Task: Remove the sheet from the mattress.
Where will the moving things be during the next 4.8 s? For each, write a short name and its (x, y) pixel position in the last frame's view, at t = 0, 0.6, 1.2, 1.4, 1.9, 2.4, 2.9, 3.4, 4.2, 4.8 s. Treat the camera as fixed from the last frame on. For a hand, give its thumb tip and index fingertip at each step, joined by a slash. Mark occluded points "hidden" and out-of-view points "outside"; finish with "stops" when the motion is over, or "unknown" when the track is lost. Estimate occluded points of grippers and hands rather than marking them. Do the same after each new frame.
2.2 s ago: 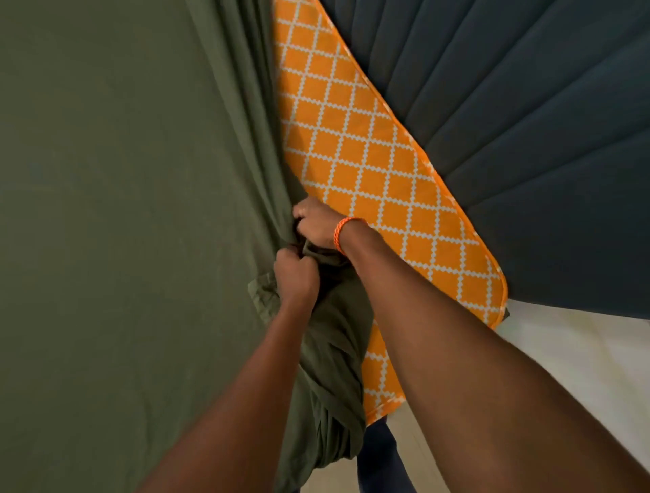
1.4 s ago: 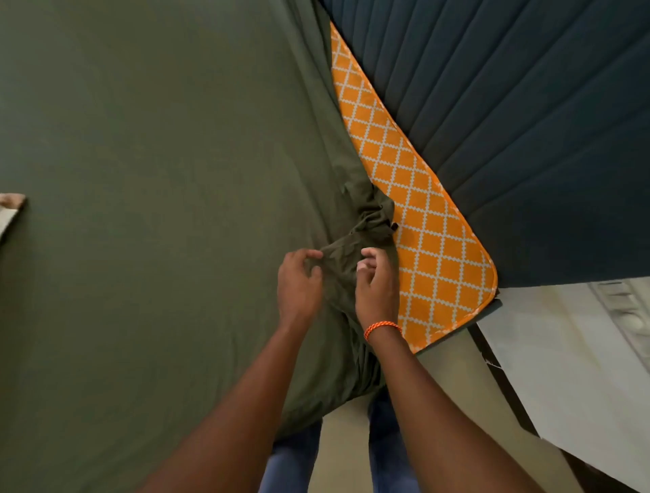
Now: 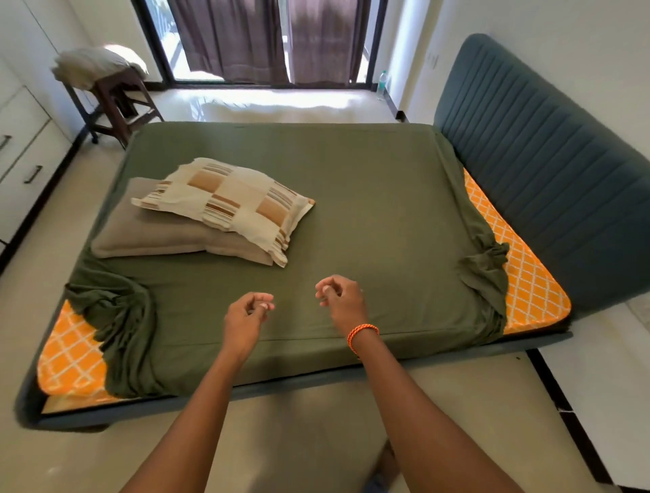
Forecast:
olive green bed sheet: (335, 234) (335, 234) (335, 234) (335, 234) (335, 234) (335, 234) (335, 234) (335, 234) (183, 111) (176, 116)
left hand: (263, 306)/(273, 301) (19, 293)/(29, 286) outside outside outside outside (18, 54)/(22, 51) (80, 61)/(82, 60) (146, 121)/(145, 124) (144, 121)/(138, 122)
right hand: (331, 292)/(318, 294) (91, 288)/(73, 290) outside outside outside outside (37, 57)/(31, 59) (87, 69)/(81, 69) (142, 121)/(143, 122) (142, 122)/(140, 125)

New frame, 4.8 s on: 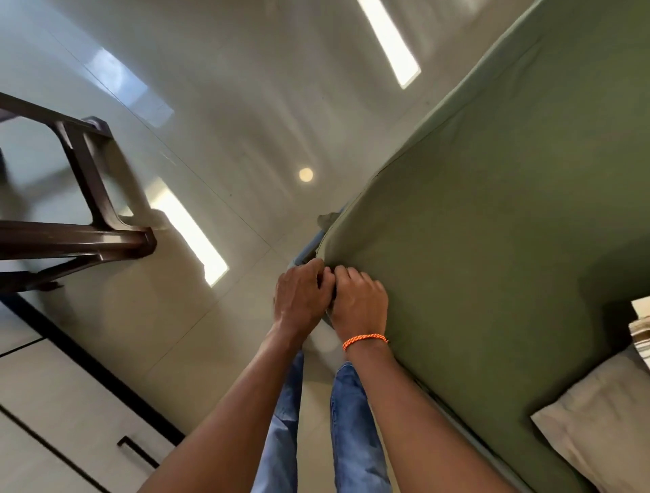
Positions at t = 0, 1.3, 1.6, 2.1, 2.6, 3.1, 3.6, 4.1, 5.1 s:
olive green bed sheet: (518, 224) (568, 220) (588, 209) (633, 222) outside (623, 157) stops
left hand: (326, 267)/(321, 286) (351, 242)/(353, 238) (371, 211)/(345, 220) (419, 270)/(421, 250) (473, 292)/(482, 281) (399, 252)/(421, 247) (159, 163)/(205, 133) outside unknown
right hand: (333, 280)/(336, 288) (365, 210)/(382, 191) (395, 283)/(378, 266) (468, 237)/(448, 242) (566, 277)/(535, 282) (457, 264)/(448, 252) (298, 170)/(272, 159) outside outside

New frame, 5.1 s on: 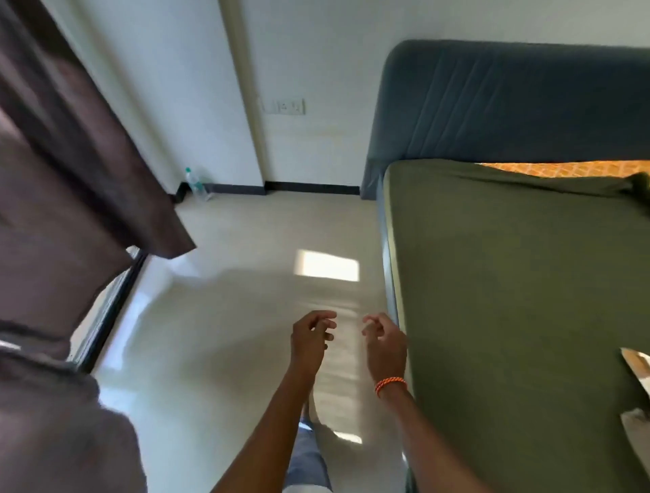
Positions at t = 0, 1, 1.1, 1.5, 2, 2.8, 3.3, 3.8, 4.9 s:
olive green bed sheet: (528, 315) (528, 315) (528, 315) (528, 315) (528, 315) (454, 177) (458, 182) (484, 197) (483, 182)
left hand: (323, 325)/(338, 318) (382, 140)/(391, 135) (383, 135)/(392, 132) (387, 141)/(395, 141) (396, 165)/(404, 164) (405, 166)/(402, 165) (424, 158)/(422, 163) (451, 186)/(453, 188) (425, 164)/(424, 162)
right hand: (373, 324)/(362, 322) (409, 137)/(403, 137) (408, 133)/(402, 134) (403, 144)/(398, 143) (410, 168)/(417, 164) (410, 169)/(410, 168) (429, 166)/(427, 173) (467, 191)/(470, 198) (451, 154)/(450, 159)

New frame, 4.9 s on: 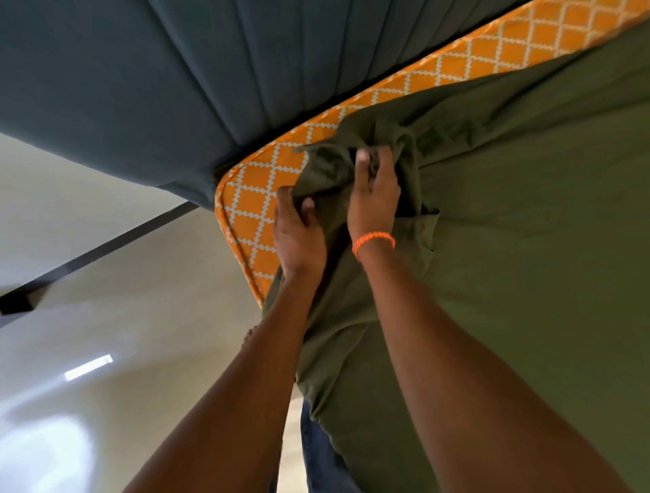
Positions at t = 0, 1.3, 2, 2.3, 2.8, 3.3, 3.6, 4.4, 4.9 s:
olive green bed sheet: (508, 254) (597, 361) stops
left hand: (303, 205)/(298, 196) outside outside unknown
right hand: (365, 151)/(365, 156) outside outside outside unknown

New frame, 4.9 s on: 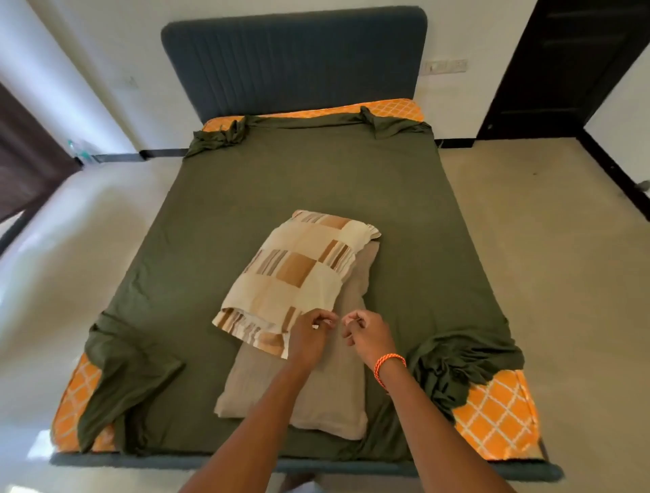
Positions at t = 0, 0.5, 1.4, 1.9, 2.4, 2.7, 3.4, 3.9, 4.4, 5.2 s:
olive green bed sheet: (315, 198) (315, 198) (315, 198) (315, 198) (315, 198) (315, 198) (315, 198) (340, 150) (330, 152) (329, 149)
left hand: (323, 326)/(338, 323) (429, 356)/(442, 351) (568, 278)/(581, 265) (583, 225)/(593, 216) (510, 145)/(518, 142) (455, 113)/(464, 111) (397, 118)/(401, 113) (349, 139)/(348, 143) (342, 140)/(339, 147) (340, 143)/(337, 146)
right hand: (352, 323)/(344, 328) (452, 357)/(448, 365) (584, 266)/(586, 271) (604, 209)/(606, 214) (517, 139)/(519, 143) (469, 105)/(470, 108) (399, 107)/(403, 115) (355, 133)/(357, 136) (351, 143)/(354, 146) (355, 123)/(361, 129)

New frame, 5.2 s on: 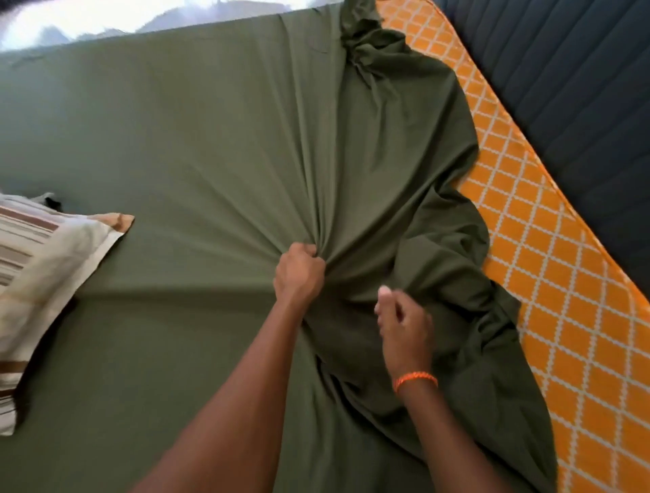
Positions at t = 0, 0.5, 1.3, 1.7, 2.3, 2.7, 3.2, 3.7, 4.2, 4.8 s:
olive green bed sheet: (264, 234) (260, 258) (253, 287) (253, 297) (227, 298) (220, 303) (219, 304) (177, 310) (170, 327) (185, 320)
left hand: (309, 259)/(314, 254) (339, 355)/(347, 346) (241, 342)/(252, 341) (249, 351)/(260, 353) (221, 345)/(240, 310) (227, 346)/(246, 305) (232, 343)/(244, 310) (78, 377)/(80, 376) (119, 377)/(105, 373) (73, 402)/(83, 396)
right hand: (388, 289)/(384, 317) (321, 245)/(313, 229) (281, 368)/(274, 377) (346, 271)/(364, 241) (214, 402)/(214, 408) (316, 334)/(324, 298) (256, 266)/(282, 242) (90, 370)/(75, 361) (137, 349)/(145, 358) (133, 329)/(146, 319)

